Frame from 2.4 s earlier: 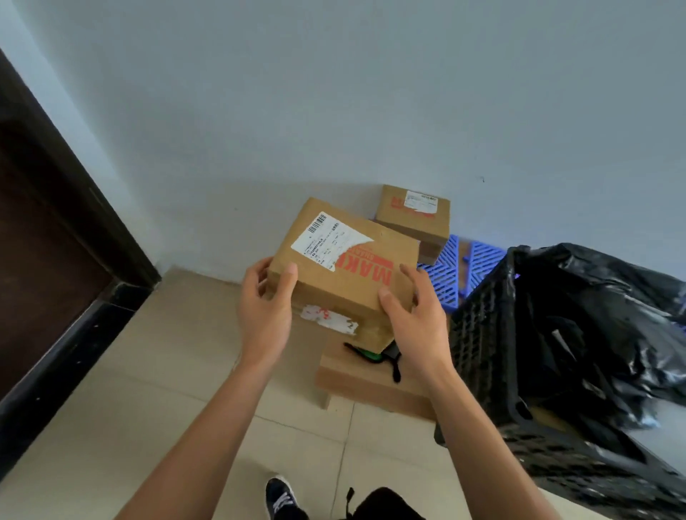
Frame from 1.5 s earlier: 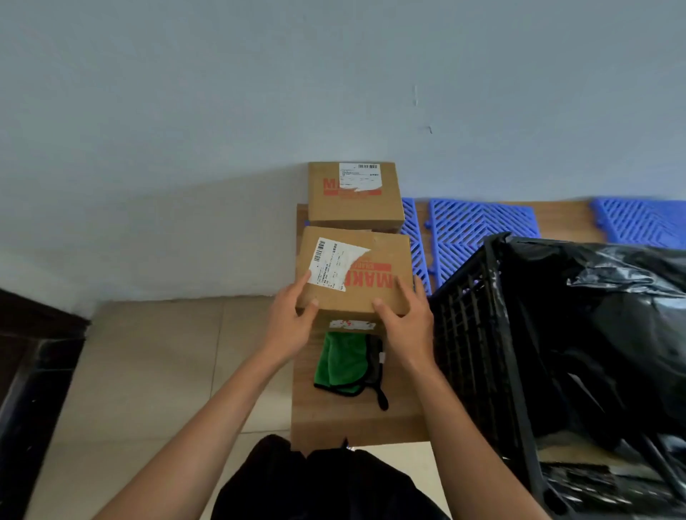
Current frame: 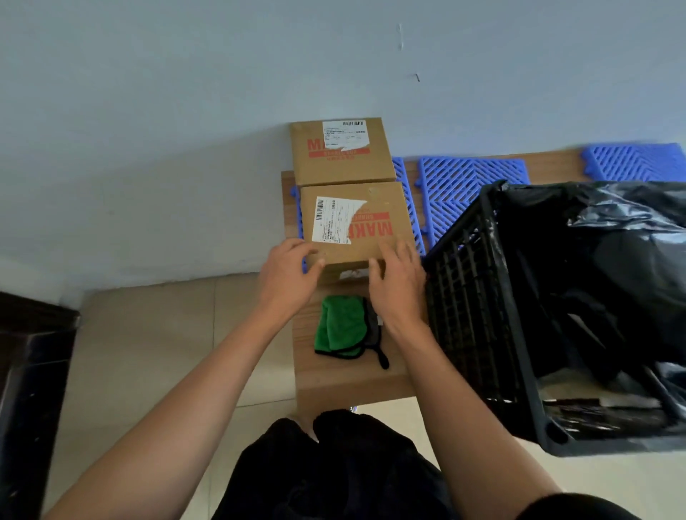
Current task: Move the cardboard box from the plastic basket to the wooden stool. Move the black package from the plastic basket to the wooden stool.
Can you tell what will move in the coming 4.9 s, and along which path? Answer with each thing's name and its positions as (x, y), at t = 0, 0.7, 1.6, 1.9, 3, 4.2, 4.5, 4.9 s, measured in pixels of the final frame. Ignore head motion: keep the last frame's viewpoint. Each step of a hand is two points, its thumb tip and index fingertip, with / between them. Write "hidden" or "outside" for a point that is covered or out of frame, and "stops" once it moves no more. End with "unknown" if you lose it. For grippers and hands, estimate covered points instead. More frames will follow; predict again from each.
black package with layered peeling label: (632, 268) (632, 268) (632, 268) (632, 268) outside outside outside outside
left hand: (323, 256)/(315, 242) (358, 340)/(362, 313) outside (680, 359)/(680, 295) outside outside outside outside
right hand: (373, 259)/(380, 245) (438, 364)/(435, 336) outside outside outside outside outside outside

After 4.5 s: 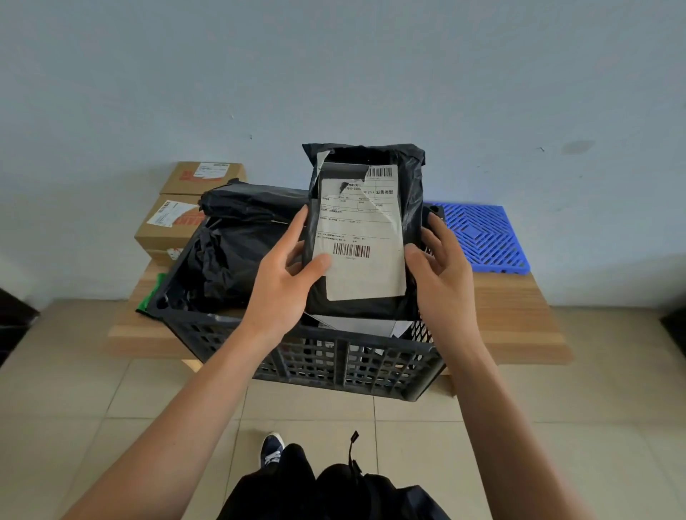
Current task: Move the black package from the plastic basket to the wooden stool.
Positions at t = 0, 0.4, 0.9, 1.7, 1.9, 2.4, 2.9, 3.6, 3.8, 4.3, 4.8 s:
black package with layered peeling label: (363, 231) (368, 223) (361, 178) (298, 99) (297, 121) (294, 184) (298, 207) (292, 199) (292, 190) stops
left hand: (325, 260)/(305, 209) (335, 250)/(324, 203) (332, 201)/(321, 153) (279, 118)/(285, 97) (281, 141)/(286, 119) (282, 199)/(286, 186) (286, 221)/(291, 206) (279, 203)/(282, 194) (275, 184)/(281, 179) (251, 156)/(259, 150) (246, 197)/(254, 197)
right hand: (409, 247)/(429, 214) (375, 260)/(409, 213) (379, 212)/(400, 161) (320, 127)/(315, 102) (318, 143)/(313, 122) (310, 198)/(304, 181) (315, 222)/(305, 207) (311, 203)/(303, 197) (306, 187)/(297, 181) (280, 179)/(275, 170) (280, 224)/(275, 198)

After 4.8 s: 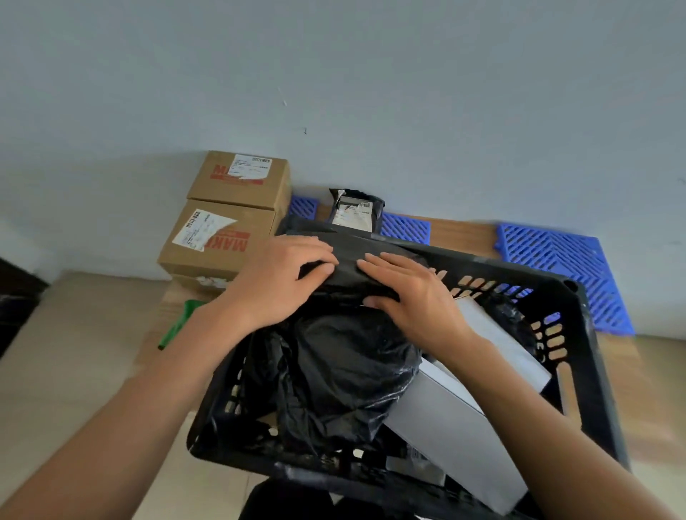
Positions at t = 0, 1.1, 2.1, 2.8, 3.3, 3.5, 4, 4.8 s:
black package with diagonally torn label: (348, 266) (512, 321) (542, 394) (581, 272) (541, 285) (537, 284) (542, 284) (454, 176)
left hand: (326, 265)/(334, 261) (483, 348)/(461, 263) (487, 383)/(535, 335) (556, 386)/(544, 315) (522, 344)/(487, 301) (498, 336)/(481, 294) (485, 326)/(492, 270) (423, 210)/(431, 169)
right hand: (365, 301)/(360, 260) (567, 328)/(533, 322) (628, 349)/(633, 293) (633, 341)/(644, 311) (552, 386)/(583, 348) (590, 382)/(652, 338) (557, 341)/(584, 283) (471, 217)/(478, 179)

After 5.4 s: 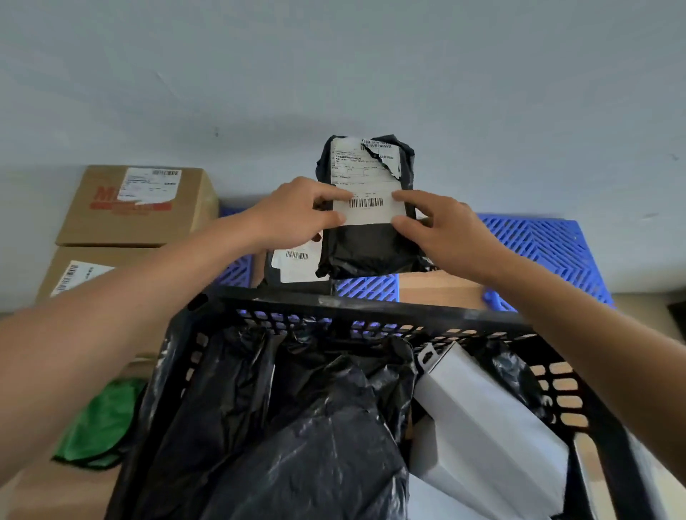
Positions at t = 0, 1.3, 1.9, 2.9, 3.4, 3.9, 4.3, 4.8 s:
black package with diagonally torn label: (368, 206) (368, 255) (368, 257) (366, 251) stops
black package with smooth white label: (316, 461) (316, 461) (316, 461) (316, 461) (316, 461) (312, 505) outside (470, 507)
left hand: (341, 220)/(353, 198) (328, 263)/(346, 249) (329, 262)/(343, 247) (289, 413)/(308, 364) outside/(266, 488) outside unknown
right hand: (397, 216)/(393, 191) (380, 270)/(365, 247) (370, 273)/(360, 257) (398, 421)/(379, 366) outside/(355, 497) outside outside outside

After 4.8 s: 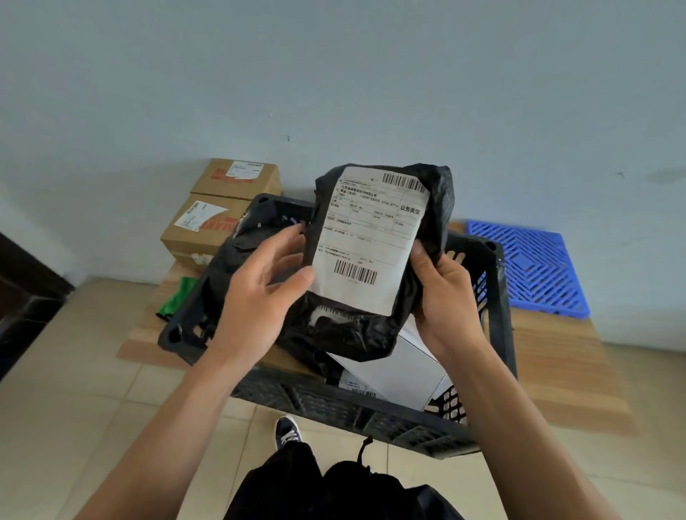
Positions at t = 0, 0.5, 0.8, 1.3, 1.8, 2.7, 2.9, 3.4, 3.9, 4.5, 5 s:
black package with smooth white label: (372, 255) (356, 262) (345, 253) (347, 227) (329, 144) (332, 206) (331, 212) (330, 215) (329, 195) stops
left hand: (310, 272)/(306, 229) (316, 290)/(304, 234) (312, 280)/(304, 229) (316, 244)/(322, 209) (300, 155)/(307, 127) (313, 214)/(322, 194) (314, 222)/(322, 202) (313, 228)/(321, 208) (302, 186)/(309, 178) (301, 192)/(314, 174) (283, 232)/(297, 212)
right hand: (412, 247)/(391, 245) (409, 250)/(424, 219) (365, 282)/(366, 240) (362, 253)/(364, 217) (339, 163)/(346, 135) (346, 210)/(341, 194) (347, 218)/(342, 202) (342, 230)/(339, 208) (332, 190)/(330, 183) (323, 216)/(318, 202) (295, 309)/(298, 283)

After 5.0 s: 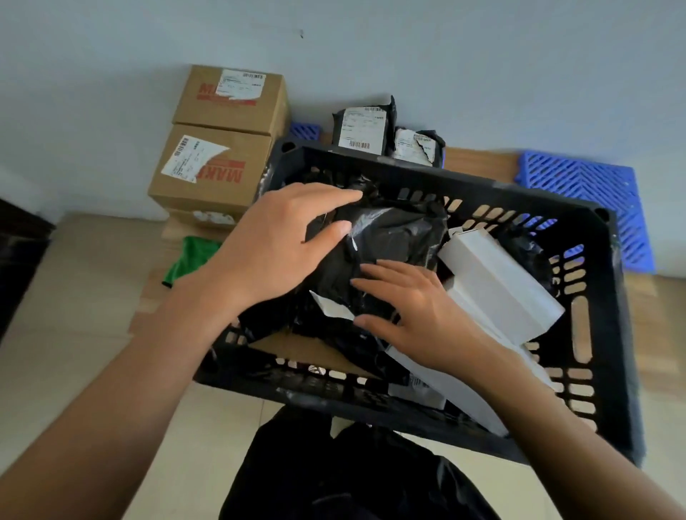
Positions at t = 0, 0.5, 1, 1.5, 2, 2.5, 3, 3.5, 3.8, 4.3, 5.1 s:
black package with cracked white label: (381, 255) (380, 247) (363, 255) (407, 246) (431, 266) (424, 270) (426, 296) (441, 283) (494, 197) (469, 203) (449, 96)
left hand: (342, 220)/(358, 185) (328, 283)/(338, 256) (323, 293)/(318, 248) (368, 317)/(346, 244) (412, 326)/(418, 275) (422, 302)/(444, 250) (463, 315)/(508, 285) (483, 295)/(514, 242) (470, 309)/(490, 257) (500, 304)/(478, 232) (423, 148)/(444, 92)
right hand: (357, 317)/(352, 275) (377, 324)/(366, 316) (438, 262)/(416, 259) (550, 223)/(520, 238) (610, 226)/(571, 245) (631, 261)/(644, 208) (552, 336)/(555, 276) (563, 331)/(569, 293) (612, 299)/(611, 279) (562, 305)/(576, 271) (525, 154)/(526, 102)

